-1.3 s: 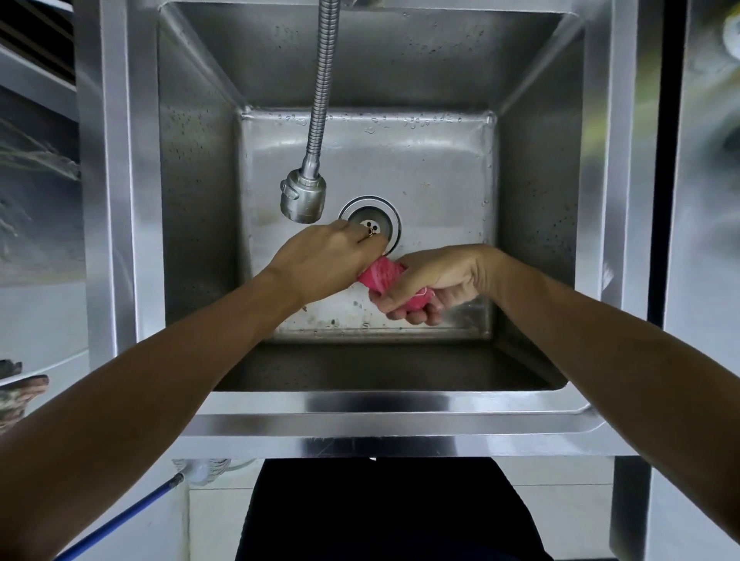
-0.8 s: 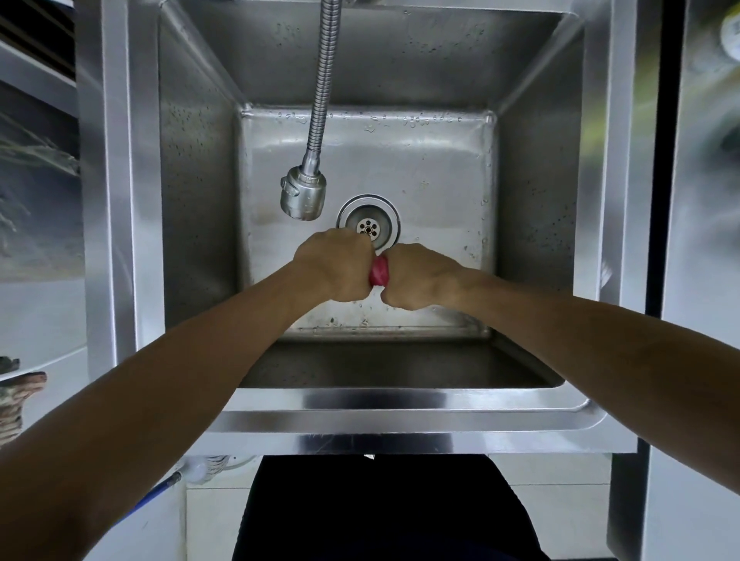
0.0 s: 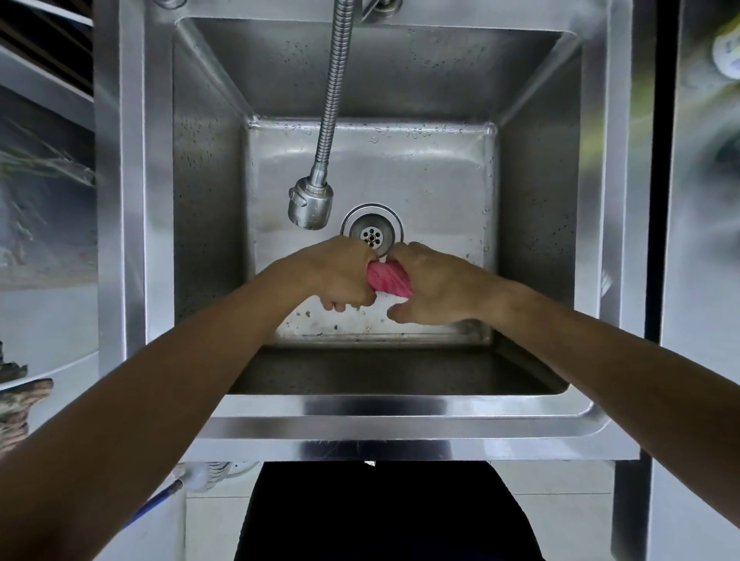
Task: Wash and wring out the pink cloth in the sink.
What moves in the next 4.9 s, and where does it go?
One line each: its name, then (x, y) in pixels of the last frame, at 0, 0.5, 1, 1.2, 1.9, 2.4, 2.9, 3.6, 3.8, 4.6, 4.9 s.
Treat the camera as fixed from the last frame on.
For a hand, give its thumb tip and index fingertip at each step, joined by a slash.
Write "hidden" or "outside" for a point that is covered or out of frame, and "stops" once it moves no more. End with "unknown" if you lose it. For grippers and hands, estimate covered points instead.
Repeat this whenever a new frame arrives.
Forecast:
pink cloth: (387, 278) (399, 273) (390, 264) (387, 266) (389, 271) (386, 271) (385, 260) (389, 282) (378, 297) (378, 290) (375, 282)
left hand: (370, 298)/(369, 293) (348, 240)/(361, 241) (365, 260)/(364, 260) (368, 274)/(363, 273) (371, 289)/(363, 284) (368, 289)/(360, 285) (391, 283)/(392, 272) (383, 302)/(376, 291) (381, 295)/(378, 285) (367, 269)/(379, 248) (367, 255)/(369, 255)
right hand: (387, 312)/(385, 272) (397, 323)/(406, 309) (398, 287)/(400, 286) (398, 286)/(396, 285) (400, 281)/(398, 279) (397, 285)/(393, 279) (396, 260)/(397, 255) (388, 321)/(405, 228) (395, 285)/(398, 269) (400, 268)/(403, 278) (399, 306)/(401, 260)

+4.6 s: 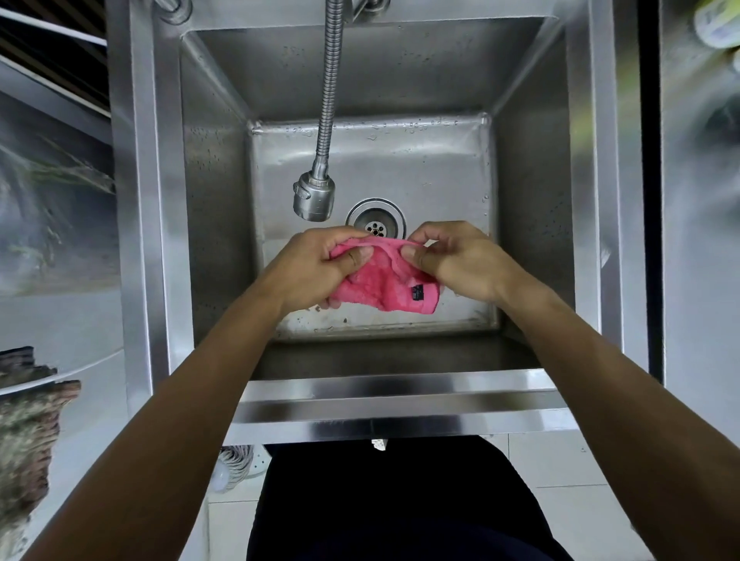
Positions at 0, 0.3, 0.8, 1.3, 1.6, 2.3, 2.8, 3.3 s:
pink cloth: (383, 274) (380, 265) (382, 260) (413, 251) (399, 264) (557, 322) outside outside
left hand: (371, 254)/(381, 235) (371, 240)/(372, 241) (358, 253)/(360, 223) (374, 265)/(398, 233) (361, 270)/(389, 232) (463, 319)/(599, 247) outside (725, 468)/outside
right hand: (403, 251)/(406, 261) (403, 285)/(403, 244) (409, 267)/(418, 232) (443, 268)/(452, 221) (428, 275)/(439, 231) (580, 409)/(674, 339) outside outside

